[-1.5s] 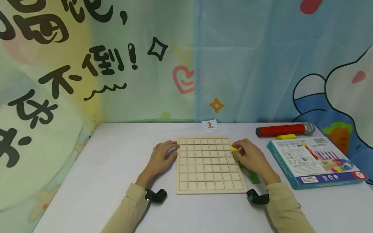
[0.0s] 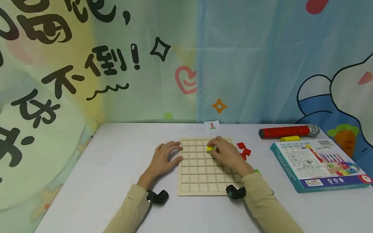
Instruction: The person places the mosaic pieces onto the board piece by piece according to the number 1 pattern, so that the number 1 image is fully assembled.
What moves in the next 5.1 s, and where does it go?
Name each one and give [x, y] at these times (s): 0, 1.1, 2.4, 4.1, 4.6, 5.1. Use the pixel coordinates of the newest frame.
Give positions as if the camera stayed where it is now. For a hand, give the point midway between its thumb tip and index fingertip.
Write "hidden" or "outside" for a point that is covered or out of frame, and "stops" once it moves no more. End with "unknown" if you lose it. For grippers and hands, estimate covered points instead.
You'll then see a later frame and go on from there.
yellow triangular mosaic piece: [209, 149] [200, 150] stops
right hand: [213, 148] [203, 148] [225, 141] [246, 145] stops

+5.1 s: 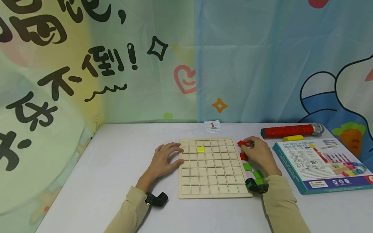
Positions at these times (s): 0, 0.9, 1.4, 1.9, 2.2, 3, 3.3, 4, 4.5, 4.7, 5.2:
red square mosaic piece: [241, 144] [229, 145] [222, 146] [217, 147] [213, 149] [208, 149] stops
right hand: [246, 143] [234, 143] [227, 145] [221, 146] [217, 146] [212, 148] [212, 148] [213, 147] [218, 145] [223, 144] [237, 141]

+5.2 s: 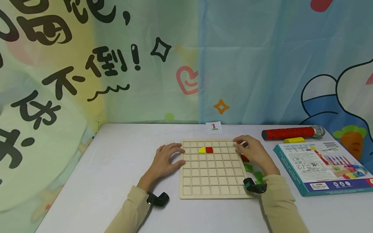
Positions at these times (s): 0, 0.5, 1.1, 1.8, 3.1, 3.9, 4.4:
red square mosaic piece: [248, 153] [248, 153] [248, 150] [248, 148] [237, 148] [228, 149] [225, 150]
right hand: [238, 142] [250, 146] [250, 149] [250, 148] [239, 147] [230, 149] [227, 149]

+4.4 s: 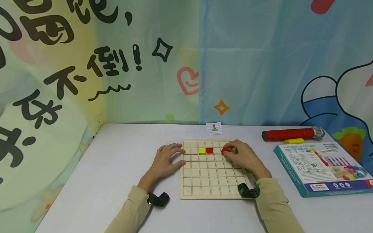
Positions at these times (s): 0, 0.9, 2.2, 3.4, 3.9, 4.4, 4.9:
red square mosaic piece: [225, 150] [216, 154] [210, 157] stops
right hand: [227, 150] [218, 152] [214, 155] [221, 152] [245, 152] stops

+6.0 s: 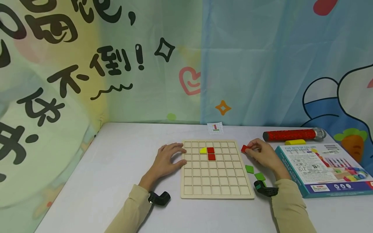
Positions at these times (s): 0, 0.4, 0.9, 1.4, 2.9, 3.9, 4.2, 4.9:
red square mosaic piece: [245, 149] [241, 149] [233, 151] [227, 154] [214, 163] stops
right hand: [250, 147] [247, 147] [239, 148] [232, 150] [219, 158] [217, 160] [219, 159] [231, 155]

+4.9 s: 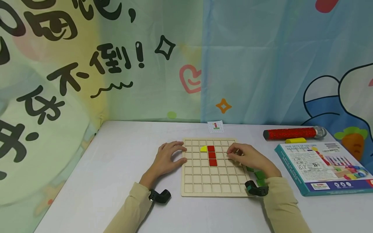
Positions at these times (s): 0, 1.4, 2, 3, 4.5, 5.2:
green square mosaic piece: [250, 168] [250, 168] [249, 167] [245, 161] [223, 162] [209, 167]
right hand: [232, 154] [253, 166] [251, 167] [246, 161] [225, 162] [212, 165]

